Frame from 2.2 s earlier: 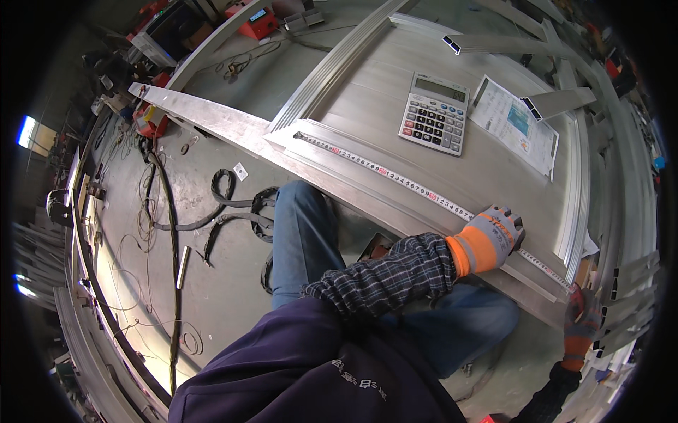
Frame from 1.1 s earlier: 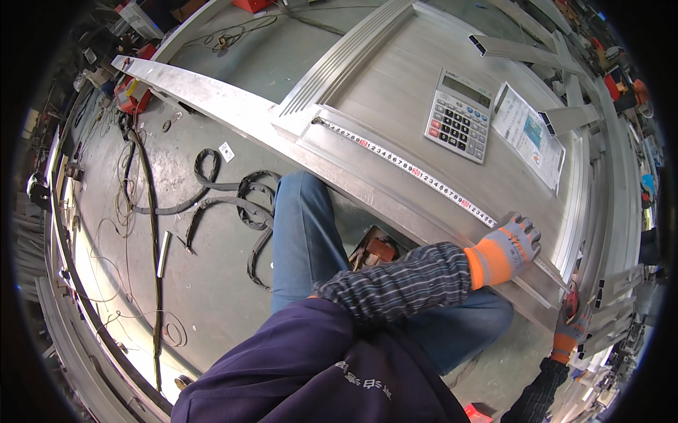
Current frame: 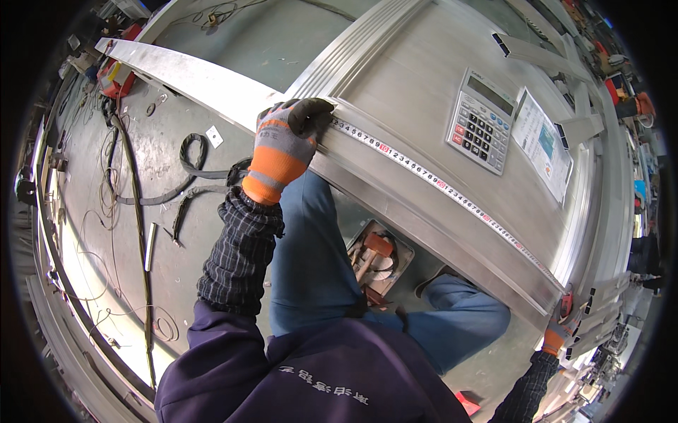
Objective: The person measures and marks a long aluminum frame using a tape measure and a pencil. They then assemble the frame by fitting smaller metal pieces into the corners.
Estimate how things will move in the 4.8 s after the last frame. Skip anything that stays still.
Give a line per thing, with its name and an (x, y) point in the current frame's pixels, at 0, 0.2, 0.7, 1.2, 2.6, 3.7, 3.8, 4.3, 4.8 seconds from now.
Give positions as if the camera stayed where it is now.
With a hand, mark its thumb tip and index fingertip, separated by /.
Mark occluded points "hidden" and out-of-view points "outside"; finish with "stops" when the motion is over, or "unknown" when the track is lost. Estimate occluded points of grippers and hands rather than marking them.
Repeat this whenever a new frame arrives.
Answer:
red tape measure: (566, 307) (565, 304) (563, 305) (564, 306) (539, 219) (557, 216) stops
pencil: hidden hidden hidden hidden hidden (578, 215) (585, 239) (557, 304) (546, 272)
wide flat aluminum profile: (445, 201) (445, 201) (445, 201) (445, 201) (445, 201) (459, 239) (457, 235) (465, 224) (463, 230)
left hand: (321, 121)/(326, 108) (316, 122)/(326, 109) (309, 111)/(324, 98) (330, 120)/(335, 110) (425, 232)/(443, 183) (396, 211)/(439, 169) (397, 207)/(440, 168) (394, 198)/(434, 161) (392, 196)/(433, 167)
right hand: (561, 303)/(575, 297) (561, 302)/(574, 296) (561, 304)/(573, 297) (559, 307)/(572, 298) (526, 215)/(548, 216) (567, 201)/(579, 192) (576, 224)/(586, 216) (546, 291)/(566, 277) (510, 295)/(540, 274)

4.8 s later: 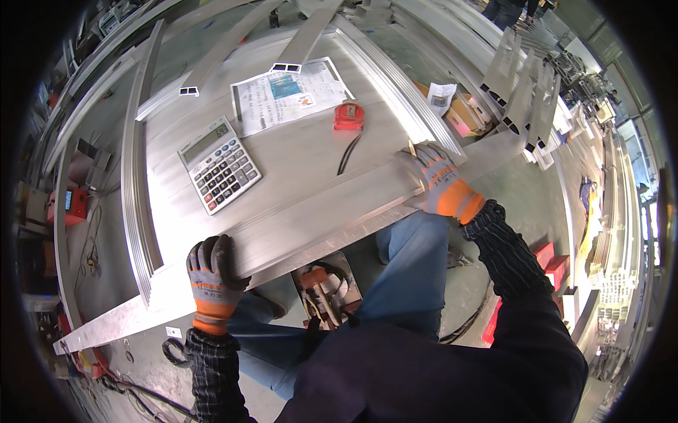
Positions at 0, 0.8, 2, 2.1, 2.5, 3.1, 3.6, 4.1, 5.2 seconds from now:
pencil: (412, 149) hidden (399, 142) (397, 142) (385, 141) hidden hidden hidden (466, 154)
wide flat aluminum profile: (323, 214) (309, 210) (318, 202) (319, 196) (324, 194) (335, 218) (335, 218) (335, 218) (349, 219)
wide flat aluminum profile: (310, 32) (310, 32) (323, 19) (322, 19) (310, 12) (272, 130) (295, 166) (318, 166) (329, 180)
left hand: (241, 272)/(225, 237) (253, 266)/(219, 213) (329, 60)/(296, 44) (321, 64)/(296, 49) (281, 70)/(255, 54) (165, 273)/(142, 225) (178, 268)/(160, 216) (179, 257)/(167, 202) (237, 288)/(219, 224)
right hand: (409, 202)/(411, 156) (415, 188)/(404, 136) (399, 202)/(392, 148) (395, 203)/(388, 148) (385, 197)/(376, 144) (451, 112)/(458, 103) (423, 118)/(428, 109) (433, 126)/(441, 120) (437, 173)/(450, 158)

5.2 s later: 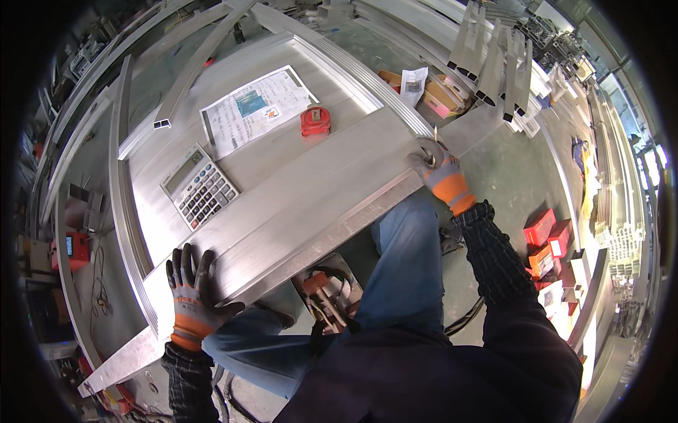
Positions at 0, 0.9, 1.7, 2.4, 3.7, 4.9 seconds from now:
pencil: (435, 134) hidden hidden hidden hidden (334, 207)
wide flat aluminum profile: (318, 224) (258, 251) (272, 304) (282, 282) (295, 276) (325, 273)
wide flat aluminum profile: (299, 188) (254, 206) (269, 252) (271, 234) (293, 228) (293, 250)
left hand: (234, 308)/(205, 250) (164, 298)/(157, 298) (178, 332)/(175, 332) (180, 324)/(163, 331) (231, 304)/(247, 282) (239, 325)/(250, 298)
right hand: (409, 159)/(420, 141) (411, 125)/(427, 117) (424, 153)/(428, 151) (434, 136)/(451, 132) (414, 157)/(416, 146) (337, 233)/(326, 182)

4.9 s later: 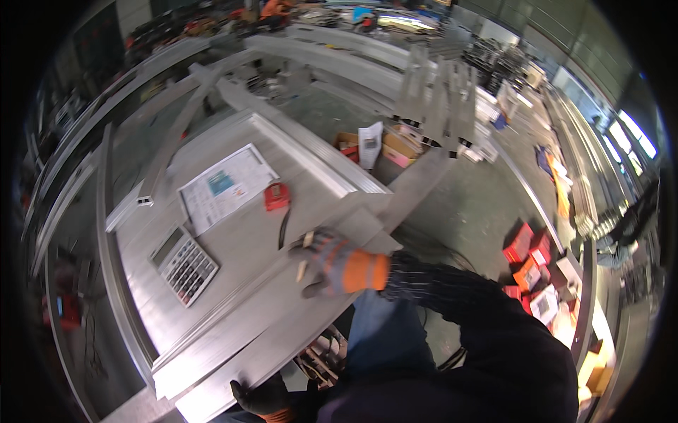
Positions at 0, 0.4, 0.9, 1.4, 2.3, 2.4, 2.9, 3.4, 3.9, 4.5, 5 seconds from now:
pencil: (302, 271) (281, 276) (300, 343) hidden hidden hidden hidden hidden hidden hidden hidden
wide flat aluminum profile: (302, 330) (311, 350) hidden hidden hidden hidden hidden hidden hidden (353, 372) (387, 355)
wide flat aluminum profile: (270, 312) (291, 335) (302, 381) (313, 385) (316, 382) (322, 378) (316, 384) (318, 382) (319, 384) (334, 365) (352, 360)
long narrow aluminum bar: (454, 111) (454, 111) (454, 111) (454, 111) (451, 100) (462, 98) (384, 132) (268, 178) (295, 168) (312, 176) (312, 176)
left hand: (230, 383)/(238, 359) (229, 389)/(239, 367) (249, 409)/(260, 388) (255, 404)/(266, 384) (267, 415)/(275, 392) (270, 408)/(280, 384) (266, 416)/(277, 393) (266, 416)/(273, 392) (264, 418)/(274, 394) (263, 414)/(279, 394) (268, 384)/(281, 372)
right hand: (308, 293)/(292, 250) (303, 326)/(286, 289) (336, 388)/(302, 346) (330, 334)/(307, 294) (449, 127)/(452, 124) (461, 127)/(464, 128) (427, 248)/(431, 224) (370, 266)/(365, 242) (381, 260)/(377, 234) (433, 155)/(444, 150) (468, 153)/(473, 133)

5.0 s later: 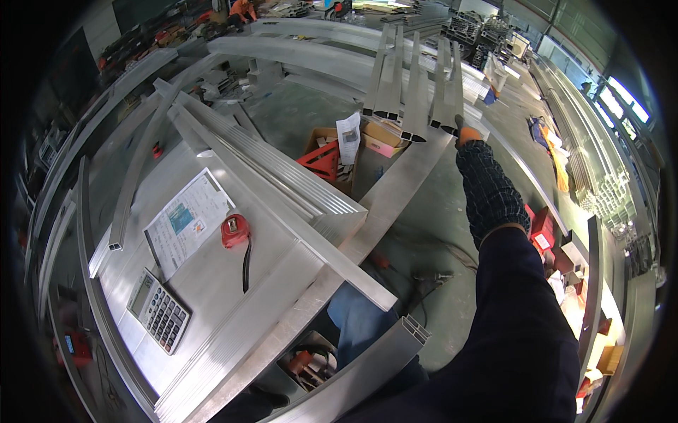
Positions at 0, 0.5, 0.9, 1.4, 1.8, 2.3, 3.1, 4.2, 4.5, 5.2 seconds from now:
pencil: hidden hidden hidden hidden (257, 405) (290, 394) (408, 288) hidden hidden hidden
wide flat aluminum profile: (381, 375) hidden hidden hidden hidden hidden hidden hidden hidden (251, 368)
wide flat aluminum profile: (344, 385) (318, 411) (308, 404) (308, 404) (308, 404) (296, 410) (311, 405) (315, 403) (316, 411) (227, 338)
long aluminum bar with rounded section: (453, 90) (452, 93) (488, 83) hidden outside (148, 415) (132, 416) stops
left hand: (263, 417)/(276, 401) outside outside (178, 366)/(167, 309) (167, 382)/(167, 374) (155, 377)/(160, 372) outside outside outside outside
right hand: (453, 136)/(457, 113) (455, 123)/(463, 116) (504, 140)/(509, 128) (371, 359)/(354, 328) outside/(257, 414) outside/(280, 407) (387, 321)/(386, 292) (411, 299)/(413, 280) (419, 313)/(413, 304) (369, 187)/(361, 176)

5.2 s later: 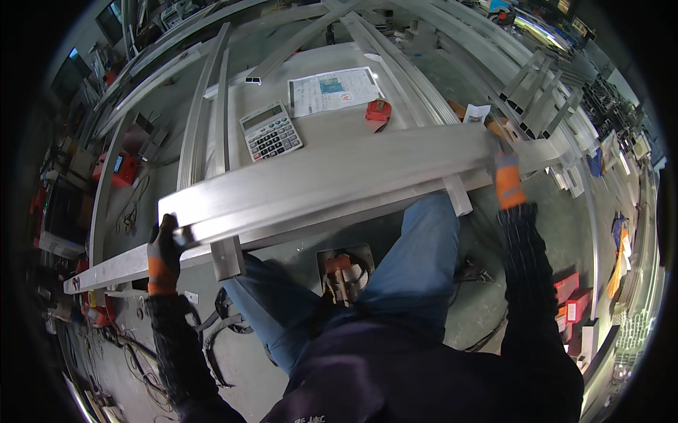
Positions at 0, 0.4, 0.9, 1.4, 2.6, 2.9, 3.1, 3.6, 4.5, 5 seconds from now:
wide flat aluminum profile: (339, 204) (344, 192) (359, 168) (347, 184) stops
wide flat aluminum profile: (334, 174) (340, 163) (349, 129) (338, 143) (294, 148) stops
left hand: (176, 231)/(172, 217) (189, 213)/(191, 194) (193, 203)/(198, 184) (197, 194)/(198, 192) (380, 301)/(376, 301) (380, 301)/(377, 302) (375, 304)/(371, 303) (365, 305)/(363, 304) (372, 301)/(374, 296) (342, 285)/(342, 267)
right hand: (494, 147)/(491, 138) (465, 148)/(469, 144) (468, 114)/(475, 114) (459, 129)/(456, 125) (466, 249)/(476, 233) (465, 243)/(475, 226) (463, 249)/(476, 231) (488, 274)/(500, 259) (471, 251)/(477, 241) (481, 248)/(484, 241)

